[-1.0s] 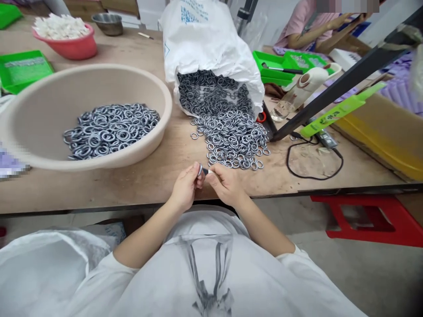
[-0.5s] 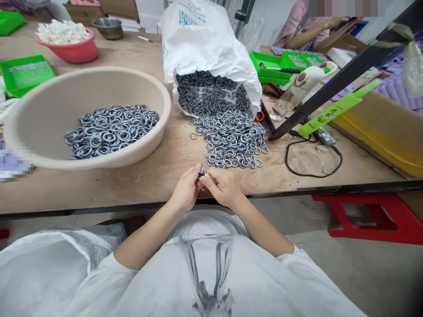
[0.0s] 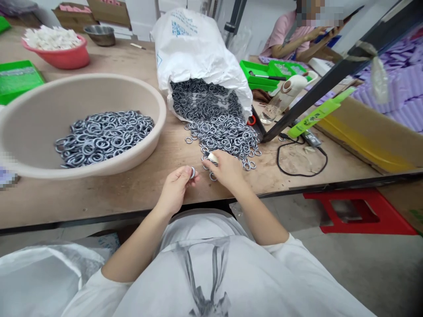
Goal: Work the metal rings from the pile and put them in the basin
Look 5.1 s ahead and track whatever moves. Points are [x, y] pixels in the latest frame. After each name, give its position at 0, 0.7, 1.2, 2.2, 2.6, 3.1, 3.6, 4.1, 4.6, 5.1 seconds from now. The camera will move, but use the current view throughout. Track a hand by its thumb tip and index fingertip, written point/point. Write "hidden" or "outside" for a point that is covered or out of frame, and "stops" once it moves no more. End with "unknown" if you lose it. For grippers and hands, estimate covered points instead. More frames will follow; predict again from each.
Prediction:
small trimming knife with cream handle: [212, 158] [206, 167] [209, 171] [203, 178] [210, 173] [206, 171] [209, 166] [199, 180] [202, 166] [192, 163]
bunch of grey metal rings: [192, 173] [197, 166] [199, 169] [197, 180] [201, 183] [191, 176] [196, 175] [194, 174] [191, 172] [181, 174]
left hand: [194, 168]/[195, 178] [195, 164]/[200, 166] [199, 167]/[199, 180] [200, 175]/[199, 188] [202, 176]/[204, 185] [189, 163]/[195, 178] [196, 165]/[196, 185] [194, 165]/[192, 182] [190, 163]/[189, 182] [180, 161]/[183, 182]
right hand: [205, 159]/[211, 159] [194, 170]/[194, 170] [197, 176]/[199, 166] [201, 175]/[211, 185] [198, 179]/[199, 176] [195, 172]/[197, 170] [199, 167]/[203, 174] [195, 184]/[205, 192] [195, 167]/[206, 179] [184, 167]/[186, 165]

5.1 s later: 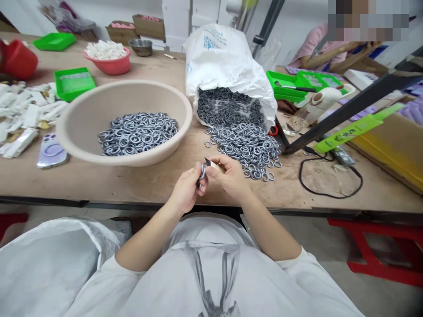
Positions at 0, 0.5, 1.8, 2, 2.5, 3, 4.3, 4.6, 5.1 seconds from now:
small trimming knife with cream handle: [213, 165] [199, 140] [249, 156] [246, 157] [238, 164] [225, 172] [212, 164] [219, 176] [216, 183]
bunch of grey metal rings: [202, 173] [185, 151] hidden hidden hidden hidden hidden hidden hidden
bunch of grey metal rings: hidden hidden hidden hidden [222, 165] [217, 183] hidden hidden [210, 179]
left hand: [203, 161]/[202, 181] [183, 148]/[183, 167] [213, 148]/[213, 148] [212, 149]/[212, 151] [225, 160]/[222, 169] [221, 172]/[218, 187] [201, 170]/[200, 174] [213, 171]/[209, 185] [213, 171]/[206, 190]
right hand: [206, 168]/[207, 166] [189, 148]/[191, 155] [242, 152]/[244, 162] [237, 155]/[241, 163] [226, 161]/[226, 167] [220, 175]/[217, 176] [206, 166]/[211, 174] [210, 175]/[213, 175] [216, 184]/[219, 194]

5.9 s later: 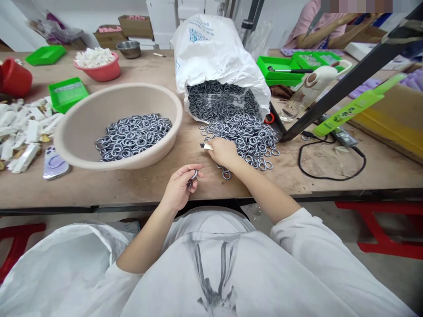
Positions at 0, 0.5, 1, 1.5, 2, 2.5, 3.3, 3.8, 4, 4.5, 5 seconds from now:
small trimming knife with cream handle: [207, 146] [212, 161] [202, 167] [216, 166] [209, 179] [214, 154] [216, 174] [213, 179] [216, 164] [215, 154] [207, 158]
bunch of grey metal rings: [192, 177] [187, 173] [195, 176] [205, 178] [203, 179] [190, 180] [208, 191] [205, 183] [208, 189] [184, 178] [189, 181]
left hand: [198, 171]/[201, 167] [190, 160]/[188, 160] unknown
right hand: [207, 149]/[209, 149] [206, 164]/[205, 163] [198, 169]/[201, 172] [209, 170]/[210, 172] [206, 178]/[210, 187] [215, 156]/[216, 155] [208, 176]/[203, 172] [210, 183]/[217, 191] [215, 165]/[221, 178] [215, 157]/[219, 156] [198, 162]/[203, 172]

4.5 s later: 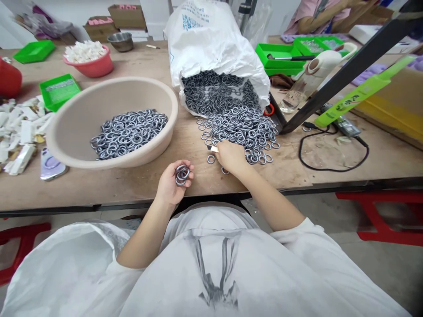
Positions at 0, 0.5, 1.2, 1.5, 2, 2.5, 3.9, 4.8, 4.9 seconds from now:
small trimming knife with cream handle: [213, 149] [204, 153] [204, 169] [204, 172] [208, 163] [215, 163] [204, 142] [210, 161] [205, 173]
bunch of grey metal rings: [182, 174] [187, 177] [195, 182] [196, 183] [180, 177] [200, 185] hidden hidden hidden
right hand: [214, 152]/[217, 151] [195, 157]/[201, 168] [200, 171]/[208, 179] [198, 173]/[210, 181] [205, 167]/[208, 161] [203, 169]/[205, 167] [207, 144]/[208, 142] [205, 167]/[205, 171] [204, 173]/[210, 181]

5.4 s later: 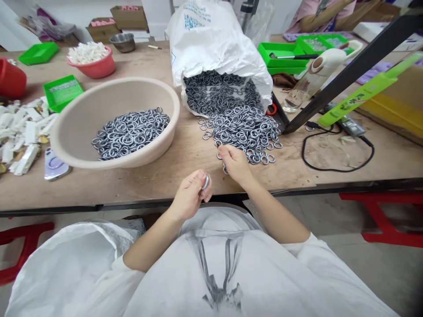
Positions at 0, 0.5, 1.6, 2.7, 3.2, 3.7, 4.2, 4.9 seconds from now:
small trimming knife with cream handle: [220, 147] [204, 137] [218, 157] [211, 168] [207, 169] [211, 166] [215, 162] [211, 177]
bunch of grey metal rings: [206, 182] [190, 171] [206, 164] [200, 166] [201, 167] [201, 167] [205, 182] [203, 181]
left hand: [205, 168]/[201, 185] [191, 163]/[195, 165] [206, 164]/[208, 173] [198, 158]/[201, 170] [200, 158]/[200, 173] [203, 161]/[202, 174] [207, 165]/[201, 185] [208, 166]/[199, 187]
right hand: [217, 147]/[220, 162] [207, 137]/[208, 136] [207, 158]/[207, 163] [209, 172]/[212, 179] [205, 169]/[217, 178] [197, 173]/[198, 165] [204, 166]/[205, 166] [207, 179]/[220, 187]

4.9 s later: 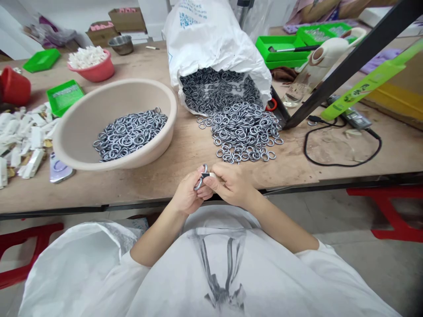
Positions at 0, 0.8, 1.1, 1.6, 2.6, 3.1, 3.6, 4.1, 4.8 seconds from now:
small trimming knife with cream handle: [209, 175] [221, 141] [216, 138] [212, 151] [217, 148] [216, 152] [230, 146] [232, 147] [220, 161]
bunch of grey metal rings: [201, 180] [190, 166] [190, 164] [206, 167] [199, 171] [199, 176] [200, 168] hidden hidden
grey metal ring: hidden hidden hidden hidden hidden [206, 159] [219, 149] [223, 151] [213, 162]
left hand: [205, 165]/[197, 186] [193, 154]/[193, 167] [190, 159]/[191, 154] [210, 157]/[208, 169] [204, 161]/[205, 168] [201, 156]/[204, 166] [206, 170]/[202, 165] [154, 124]/[144, 114] [213, 161]/[215, 168]
right hand: [204, 178]/[219, 185] [215, 146]/[220, 145] [217, 140]/[219, 141] [204, 154]/[208, 168] [211, 152]/[217, 151] [206, 150]/[206, 161] [219, 142]/[217, 150] [224, 142]/[221, 150] [213, 162]/[206, 163]

